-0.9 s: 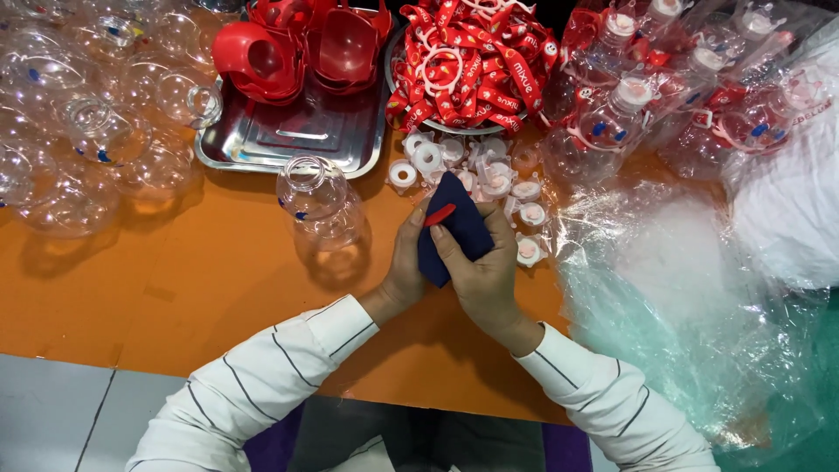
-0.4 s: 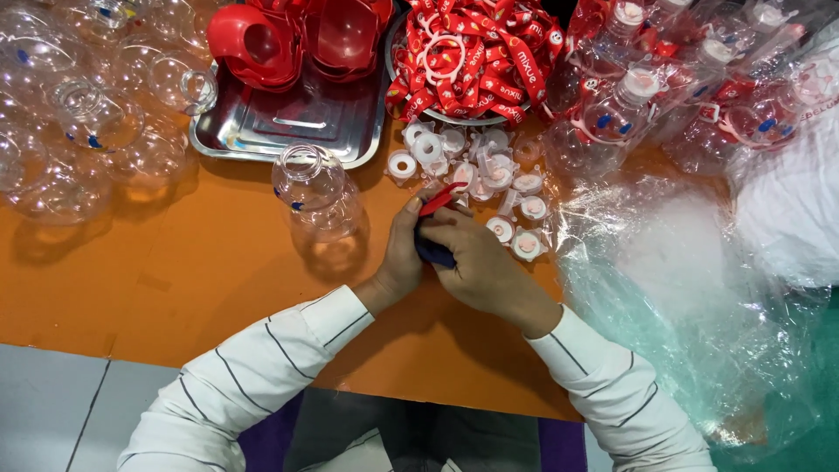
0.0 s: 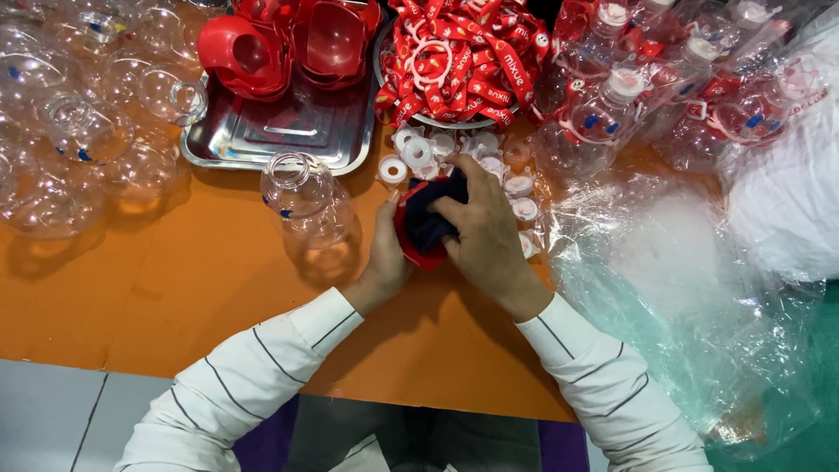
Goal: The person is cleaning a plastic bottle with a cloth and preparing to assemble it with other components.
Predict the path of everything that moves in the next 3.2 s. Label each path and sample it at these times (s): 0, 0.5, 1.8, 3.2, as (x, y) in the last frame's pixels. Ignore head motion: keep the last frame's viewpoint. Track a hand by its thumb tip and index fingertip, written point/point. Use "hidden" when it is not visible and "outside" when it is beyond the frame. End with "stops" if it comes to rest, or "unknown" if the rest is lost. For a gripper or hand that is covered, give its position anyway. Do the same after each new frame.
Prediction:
left hand: (393, 191)/(433, 190) (405, 190)/(450, 198) (406, 188)/(445, 195) (405, 196)/(432, 203)
right hand: (447, 224)/(438, 210) (447, 207)/(451, 201) (460, 209)/(451, 194) (446, 229)/(438, 210)

